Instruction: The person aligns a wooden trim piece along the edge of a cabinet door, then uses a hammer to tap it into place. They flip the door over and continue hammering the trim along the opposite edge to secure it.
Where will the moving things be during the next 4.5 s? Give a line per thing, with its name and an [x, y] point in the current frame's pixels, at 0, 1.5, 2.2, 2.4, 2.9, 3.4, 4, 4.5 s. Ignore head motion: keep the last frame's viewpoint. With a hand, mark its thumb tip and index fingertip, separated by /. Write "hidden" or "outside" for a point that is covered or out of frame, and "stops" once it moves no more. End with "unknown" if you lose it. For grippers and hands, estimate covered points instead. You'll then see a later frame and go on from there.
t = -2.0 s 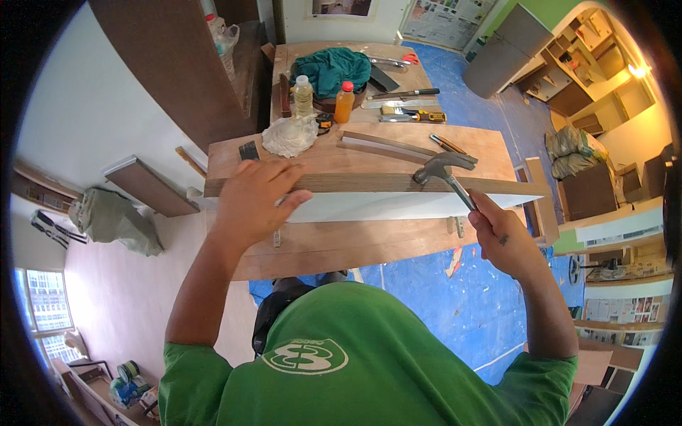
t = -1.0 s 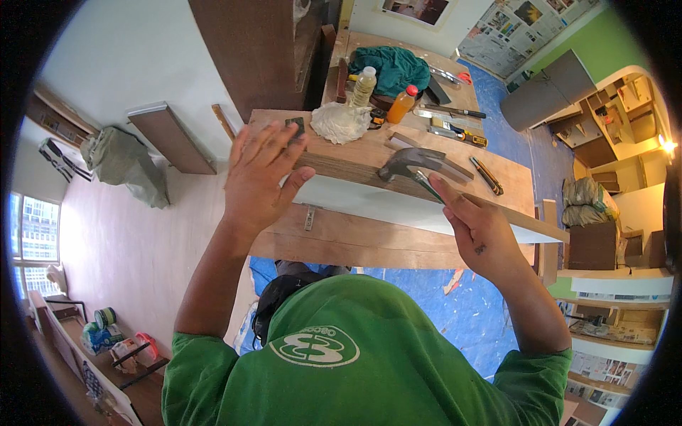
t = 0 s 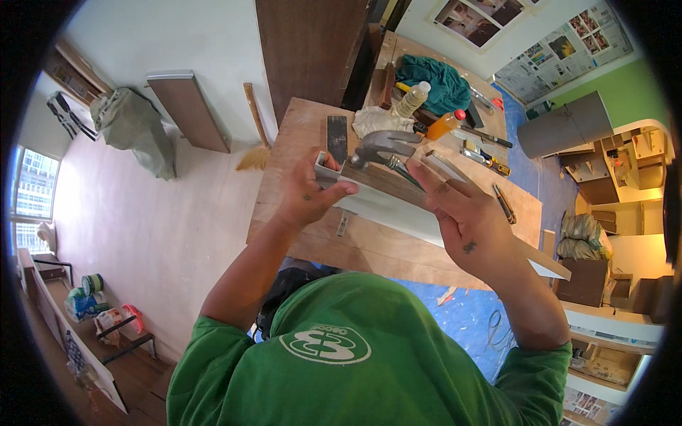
claw hammer with teal handle: [409, 175] [563, 260] [573, 286] [563, 276] [540, 240] [592, 258] [552, 274] [528, 237]
wood-grain cabinet door with edge trim: [410, 211] [446, 233] [445, 227] [445, 226] [442, 224] [457, 231] [488, 249] [487, 250]
left hand: [358, 189]/[329, 170] [330, 160]/[321, 150] [329, 151]/[323, 147] [338, 155]/[330, 152] [344, 162]/[340, 158] [343, 163]/[340, 156] [437, 239]/[444, 199] [455, 246]/[461, 215]
right hand: [439, 214]/[413, 164] [481, 280]/[490, 236] [511, 287]/[523, 248] [499, 272]/[505, 233] [470, 255]/[467, 208] [524, 268]/[544, 247] [534, 270]/[533, 268] [514, 230]/[513, 227]

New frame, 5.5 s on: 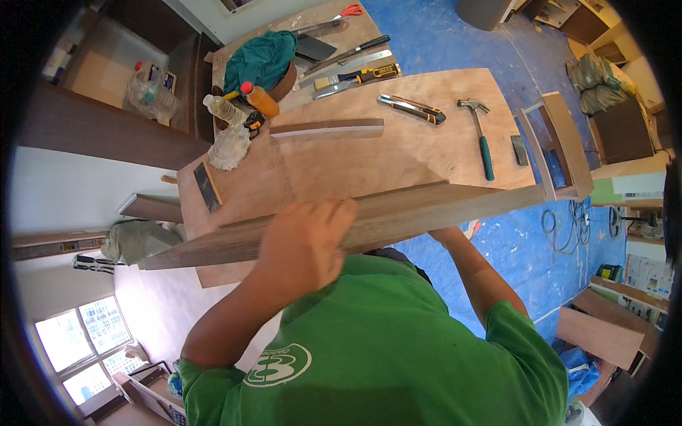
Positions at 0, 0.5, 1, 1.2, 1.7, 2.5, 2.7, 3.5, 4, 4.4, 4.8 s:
wood-grain cabinet door with edge trim: [357, 220] [355, 206] [366, 197] [366, 191] [354, 189] [301, 246] [289, 248] [268, 256] [312, 237] [333, 227] [306, 204]
left hand: [336, 250]/[349, 205] [366, 228]/[371, 194] [325, 266]/[331, 226] [310, 275]/[322, 229] [284, 288]/[281, 241] [352, 278]/[349, 255] [378, 275]/[373, 253] [388, 273]/[382, 251] [188, 243]/[184, 242] [208, 252]/[216, 262] [160, 248]/[172, 250]
right hand: [415, 212]/[417, 200] [410, 210]/[417, 209] [411, 182]/[412, 168] [408, 164]/[411, 151] unknown

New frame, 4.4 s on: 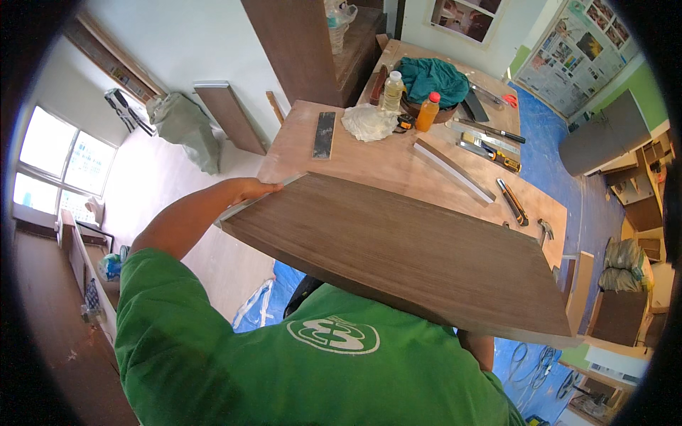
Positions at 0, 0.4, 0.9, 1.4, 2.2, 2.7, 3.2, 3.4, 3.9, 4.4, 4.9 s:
wood-grain cabinet door with edge trim: [405, 248] [409, 216] [445, 203] [468, 203] [459, 184] [401, 192] [396, 211] [403, 221] [419, 218] [440, 222] [436, 220]
left hand: [283, 188]/[272, 201] [256, 147]/[251, 158] [234, 153]/[236, 158] [225, 154]/[233, 160] [216, 117]/[219, 117] [244, 153]/[238, 143] [245, 168]/[242, 157] [238, 179]/[231, 169] [470, 250]/[489, 220] [539, 202]/[519, 204] [521, 196]/[502, 215]

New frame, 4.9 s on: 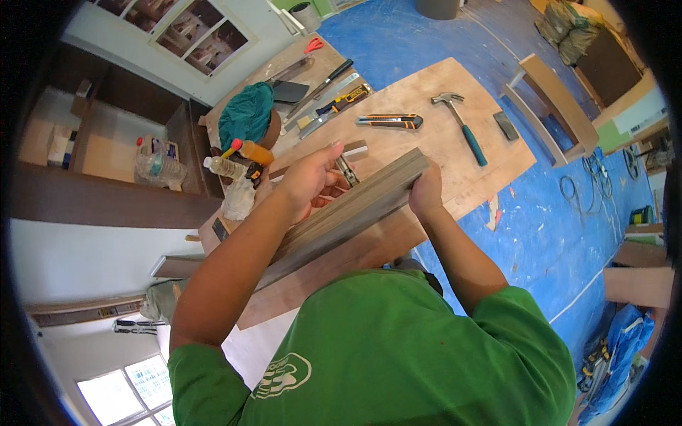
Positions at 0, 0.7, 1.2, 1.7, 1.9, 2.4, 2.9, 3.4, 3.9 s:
claw hammer with teal handle: [462, 125] [462, 125] [458, 123] [475, 142] [492, 186] [297, 257] [355, 222] [444, 179] [491, 174]
wood-grain cabinet door with edge trim: [304, 240] [295, 241] [306, 235] [296, 239] [287, 248] [271, 261] [272, 264] [277, 259] [272, 263]
left hand: [337, 142]/[354, 168] [310, 236]/[312, 198] [319, 246]/[339, 211] [299, 259]/[309, 224] [275, 276]/[288, 243] [255, 287]/[267, 261] [254, 290]/[268, 268] stops
right hand: [409, 160]/[399, 166] [412, 147]/[403, 161] [455, 131]/[465, 127] [476, 140]/[472, 151] [489, 183]/[474, 197] [298, 273]/[313, 279] [349, 238]/[366, 256] [434, 182]/[446, 205] [484, 160]/[478, 182]

